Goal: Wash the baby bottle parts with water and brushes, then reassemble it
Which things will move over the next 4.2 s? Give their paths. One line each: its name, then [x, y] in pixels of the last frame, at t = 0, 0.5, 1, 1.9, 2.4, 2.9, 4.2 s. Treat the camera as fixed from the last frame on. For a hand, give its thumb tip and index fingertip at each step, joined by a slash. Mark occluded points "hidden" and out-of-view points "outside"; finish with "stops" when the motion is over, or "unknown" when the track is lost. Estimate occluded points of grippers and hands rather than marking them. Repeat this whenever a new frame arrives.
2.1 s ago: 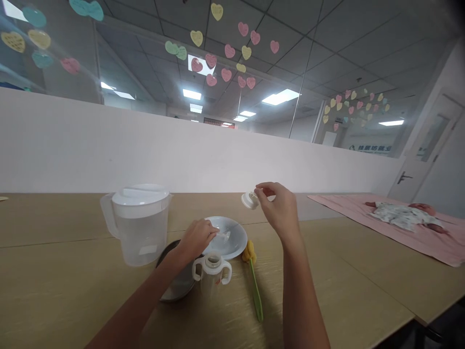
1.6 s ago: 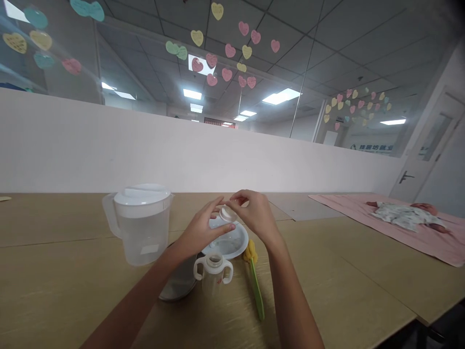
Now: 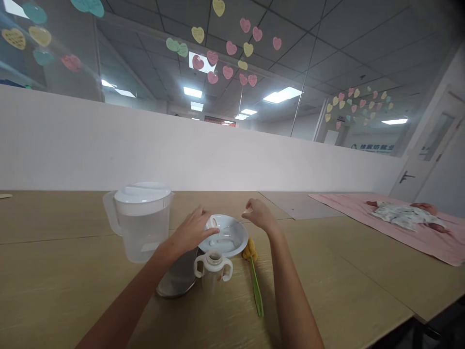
translucent water pitcher with lid: [142, 222] [142, 222] [142, 222] [148, 221] [165, 217] [185, 209] [177, 198]
white bottle collar ring: [212, 224] [214, 239] [211, 239] [221, 246] stops
clear silicone nipple: [243, 213] [235, 232] [236, 237] stops
left hand: [220, 228]/[217, 218] [220, 241]/[217, 241] [216, 238]/[215, 233] [135, 183]/[128, 185] [178, 211]/[159, 178] [205, 230]/[202, 187] [202, 225]/[204, 184]
right hand: [242, 214]/[244, 209] [235, 229]/[237, 226] [246, 212]/[244, 218] [330, 227]/[335, 230] [315, 216]/[321, 223] [304, 205]/[306, 209] [298, 202]/[293, 203]

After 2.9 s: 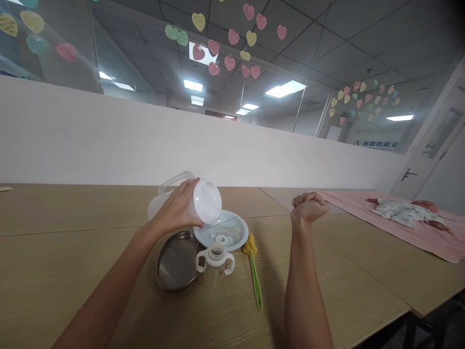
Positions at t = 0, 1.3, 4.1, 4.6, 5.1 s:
translucent water pitcher with lid: [185, 204] [176, 193] [184, 213] [185, 210] [187, 207]
left hand: [205, 225]/[201, 181] [202, 220]/[204, 178] [205, 247]/[219, 198] unknown
right hand: [306, 201]/[307, 205] [299, 198]/[295, 198] [300, 201]/[295, 196] stops

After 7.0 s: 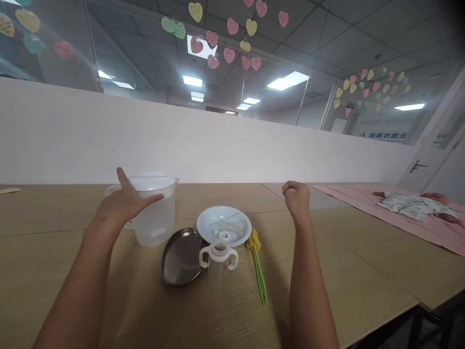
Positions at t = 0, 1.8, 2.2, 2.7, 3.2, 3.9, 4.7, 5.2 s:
yellow sponge brush with green handle: [258, 264] [245, 194] [230, 192] [223, 203] [229, 204] [240, 205] [249, 204] [247, 206]
bottle straw with white weight: [221, 229] hidden [203, 199] [196, 186] [202, 189] [192, 204] hidden hidden
left hand: [165, 193]/[117, 169] [224, 229]/[225, 232] [208, 194]/[211, 198] [199, 185]/[202, 184] [202, 184]/[205, 181] [196, 199]/[197, 202] [219, 222]/[223, 223] [225, 207]/[224, 200]
right hand: [290, 198]/[285, 196] [246, 202]/[251, 209] [242, 202]/[241, 208] [238, 208]/[240, 218] [244, 211]/[251, 220] [253, 212]/[262, 220] [261, 212]/[259, 214] [257, 214]/[258, 219]

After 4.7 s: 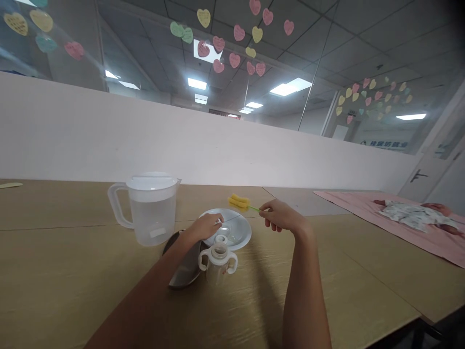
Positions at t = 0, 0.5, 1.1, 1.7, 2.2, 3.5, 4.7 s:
yellow sponge brush with green handle: [251, 207] [248, 210] [232, 207] [214, 201] [237, 199] [249, 199] [243, 199]
clear bottle cap: hidden [219, 206] [209, 202] [192, 198] [213, 193] hidden [190, 243]
left hand: [219, 225]/[222, 225] [226, 209]/[224, 202] [217, 209]/[223, 177] [187, 183]/[200, 186] [220, 201]/[221, 183] [221, 234]/[224, 236] [227, 225]/[225, 227]
right hand: [262, 216]/[260, 218] [258, 218]/[259, 223] [244, 213]/[242, 220] [229, 205]/[224, 205] [247, 205]/[244, 209] [259, 206]/[257, 208] [254, 205]/[253, 209]

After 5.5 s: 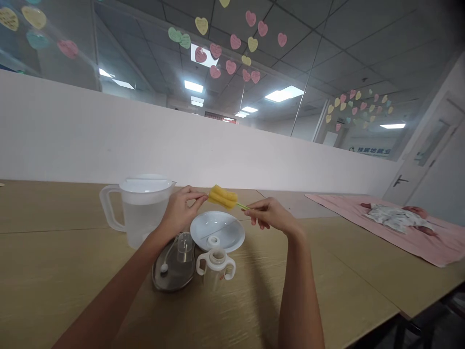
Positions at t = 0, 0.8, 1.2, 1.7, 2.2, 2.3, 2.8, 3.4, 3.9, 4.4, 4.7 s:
yellow sponge brush with green handle: [238, 204] [237, 203] [240, 192] [239, 198] [245, 191] [243, 189] [234, 197] [243, 196] [248, 196] stops
white bottle collar ring: [214, 240] [214, 240] [214, 240] [214, 240] [214, 240] [214, 240] [214, 240] [214, 240] [214, 240] [215, 241] [217, 227]
clear silicone nipple: [204, 196] [206, 194] [208, 196] [205, 196] [206, 199] [206, 200] [201, 205] hidden hidden hidden hidden
left hand: [208, 197]/[209, 198] [202, 194]/[204, 194] [204, 195]/[204, 197] [204, 194]/[202, 200] [203, 198]/[200, 204] [203, 197]/[200, 203] [198, 204]/[195, 209] [183, 263]/[182, 263] [201, 236]/[200, 242] [217, 238]/[211, 246] [222, 224]/[216, 231]
right hand: [248, 210]/[249, 217] [245, 210]/[244, 216] [247, 202]/[246, 209] [248, 204]/[247, 209] [250, 199]/[249, 204] [249, 201]/[247, 206] [243, 205]/[243, 211] [249, 205]/[251, 209] [253, 205]/[255, 208] stops

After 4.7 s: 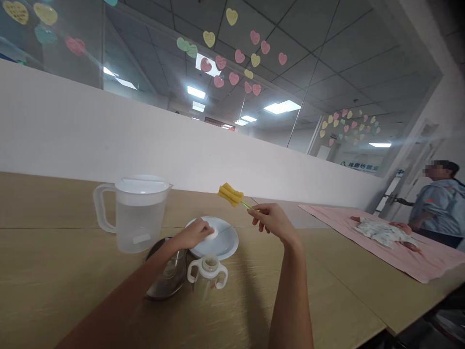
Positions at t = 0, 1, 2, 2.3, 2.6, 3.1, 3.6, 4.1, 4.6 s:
yellow sponge brush with green handle: [244, 204] [241, 205] [241, 204] [248, 194] [242, 197] [240, 214] [239, 213] [228, 210] [260, 215]
clear baby bottle with white handles: [207, 276] [207, 276] [207, 276] [212, 276] [218, 231] [194, 210] [197, 213] [194, 212] [178, 220]
white bottle collar ring: [212, 233] [172, 257] [171, 271] stops
left hand: [217, 231]/[211, 238] [181, 254]/[172, 251] unknown
right hand: [250, 211]/[249, 217] [246, 214]/[247, 221] [251, 218]/[248, 219] [257, 214]/[249, 206] [263, 203]/[261, 198] [263, 210]/[261, 208] [262, 208]/[260, 208] [244, 209]/[242, 207] [281, 210]/[279, 210]

